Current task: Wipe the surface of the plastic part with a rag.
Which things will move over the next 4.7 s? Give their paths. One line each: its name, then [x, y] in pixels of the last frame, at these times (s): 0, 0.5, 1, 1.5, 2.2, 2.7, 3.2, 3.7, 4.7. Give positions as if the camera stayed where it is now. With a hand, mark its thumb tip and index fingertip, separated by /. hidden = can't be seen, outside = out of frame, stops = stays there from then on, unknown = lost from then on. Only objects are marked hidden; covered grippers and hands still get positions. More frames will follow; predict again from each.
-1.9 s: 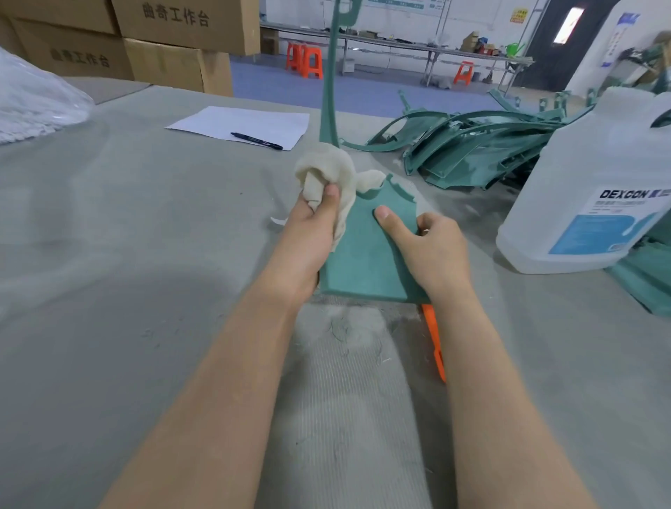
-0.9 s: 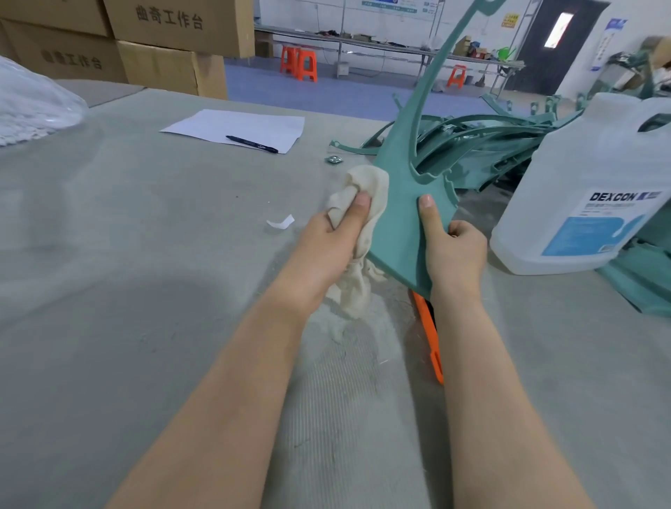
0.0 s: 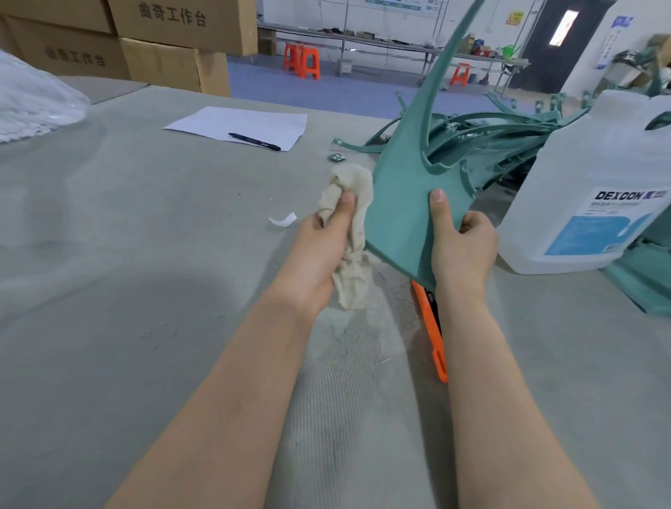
off-white rag: [353, 226] [360, 214] [298, 175] [352, 207] [336, 195] [294, 255] [271, 187] [292, 191] [336, 228]
green plastic part with curved arm: [407, 210] [406, 209] [363, 233] [399, 218] [403, 206] [353, 176] [355, 251] [360, 242] [412, 199]
left hand: [353, 194]/[366, 206] [346, 194]/[352, 202] [297, 168]/[324, 191] [358, 198]/[371, 213] [343, 186]/[358, 212] [274, 157]/[300, 188] [296, 174]/[296, 203] [302, 184]/[312, 216] [328, 197]/[353, 208]
right hand: [438, 188]/[461, 234] [429, 200]/[441, 239] [393, 212]/[389, 215] [431, 201]/[429, 204] [448, 198]/[457, 205] [470, 194]/[437, 193] [407, 220]/[396, 227] [407, 200]/[424, 234] [481, 187]/[465, 208]

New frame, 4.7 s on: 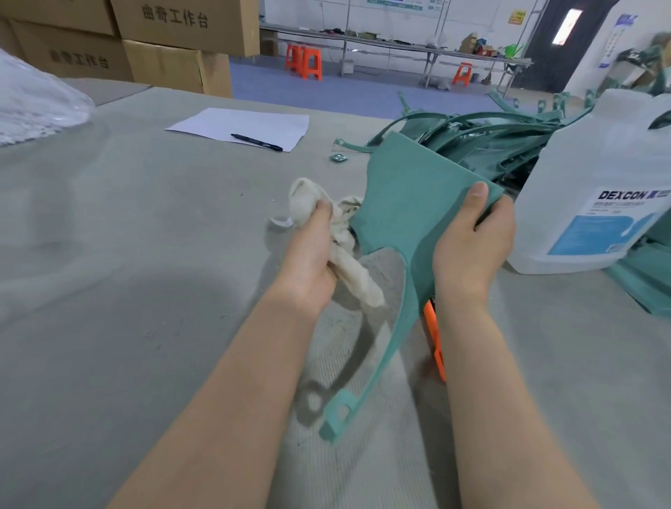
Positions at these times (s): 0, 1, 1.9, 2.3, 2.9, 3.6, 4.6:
off-white rag: [338, 229] [361, 233] [314, 234] [301, 205] [293, 198] [327, 171] [340, 203]
green plastic part with curved arm: [414, 199] [407, 192] [351, 204] [392, 203] [401, 184] [388, 200] [397, 215]
left hand: [329, 197]/[355, 209] [356, 201]/[373, 207] [312, 188]/[319, 210] [248, 150]/[270, 152] [352, 201]/[330, 150] [334, 183]/[327, 173] [361, 205]/[325, 200]
right hand: [483, 187]/[467, 208] [455, 179]/[437, 190] [373, 219]/[365, 182] [416, 189]/[408, 215] [411, 180]/[387, 203] [422, 189]/[405, 185] [415, 191]/[406, 185]

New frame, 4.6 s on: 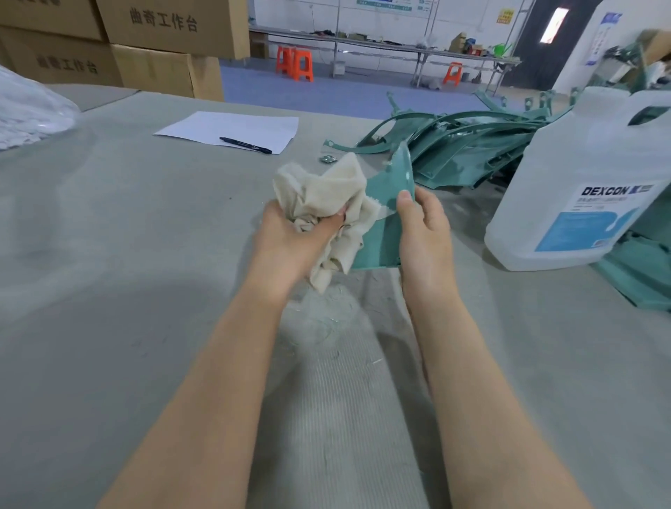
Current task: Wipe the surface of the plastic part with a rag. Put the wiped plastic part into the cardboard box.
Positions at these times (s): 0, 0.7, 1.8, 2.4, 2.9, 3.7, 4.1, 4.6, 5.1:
off-white rag: [327, 205] [402, 184] [452, 212] [472, 213] [424, 198] [434, 216] [415, 207] [36, 236] outside
green plastic part with curved arm: [384, 215] [354, 169] [381, 227] [390, 222] [267, 191] [339, 214] [240, 180] hidden hidden
left hand: [347, 206]/[312, 202] [371, 199]/[372, 179] [359, 194]/[382, 194] [372, 187]/[387, 187] [220, 171]/[243, 166] [308, 174]/[327, 163] [203, 175]/[218, 159] unknown
right hand: [401, 192]/[392, 185] [416, 199]/[426, 187] [446, 225]/[456, 191] [451, 238]/[454, 220] [420, 207]/[439, 175] [429, 223]/[426, 216] [420, 210]/[422, 191] outside unknown

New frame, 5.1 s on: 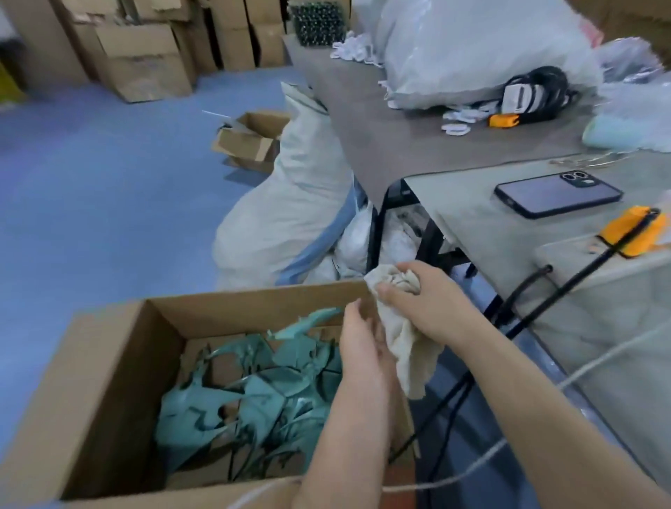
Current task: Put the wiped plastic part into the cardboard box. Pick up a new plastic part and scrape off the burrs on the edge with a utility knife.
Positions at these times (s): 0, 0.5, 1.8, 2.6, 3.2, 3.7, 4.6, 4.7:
off-white rag: [404, 327] outside hidden hidden hidden hidden hidden hidden
left hand: [365, 294]/[387, 288] outside unknown
right hand: [374, 281]/[380, 276] outside unknown

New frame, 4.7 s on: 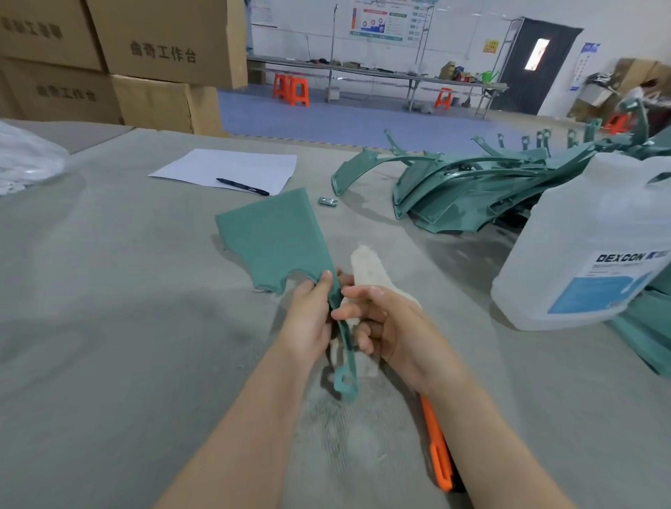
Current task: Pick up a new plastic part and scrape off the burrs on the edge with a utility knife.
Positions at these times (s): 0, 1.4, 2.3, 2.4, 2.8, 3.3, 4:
green plastic part with curved arm: [276, 239] [343, 204] [302, 234] [302, 237] [322, 247] [338, 252] [341, 260]
orange utility knife: [435, 436] [435, 436] [456, 385] [446, 390] [401, 376] [412, 365] [415, 322]
left hand: [330, 268]/[350, 282] [363, 243]/[383, 246] [326, 257]/[342, 261] [329, 260]/[344, 265] [344, 275]/[358, 283] [349, 286]/[352, 276] [341, 277]/[346, 269]
right hand: [364, 289]/[340, 295] [377, 311]/[362, 304] [428, 287]/[419, 295] [409, 287]/[394, 303] [390, 285]/[377, 287] [412, 275]/[408, 275] [395, 281]/[397, 291]

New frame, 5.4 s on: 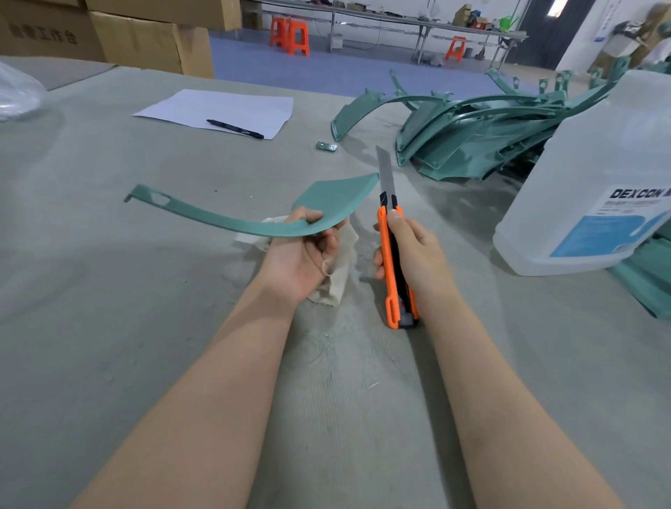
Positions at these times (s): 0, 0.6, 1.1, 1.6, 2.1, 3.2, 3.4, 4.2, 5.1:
green plastic part with curved arm: [333, 199] [328, 195] [328, 197] [327, 195] [320, 194] [318, 193] [316, 192] [281, 191] [273, 193]
orange utility knife: [394, 255] [381, 248] [379, 249] [374, 254] [369, 257] [367, 262] [364, 264] [337, 271] [329, 283]
left hand: [325, 214]/[334, 207] [321, 210]/[330, 202] [317, 209]/[328, 201] [315, 209]/[328, 202] [315, 205]/[322, 202] [318, 205]/[322, 201] [317, 205]/[323, 201] [292, 206]/[287, 206] [287, 205]/[292, 211]
right hand: [390, 209]/[370, 228] [388, 198]/[358, 220] [381, 198]/[355, 224] [370, 203]/[346, 230] [359, 208]/[339, 239] [356, 213]/[339, 242] [353, 214]/[337, 242] [324, 215]/[314, 249] [310, 226]/[303, 261]

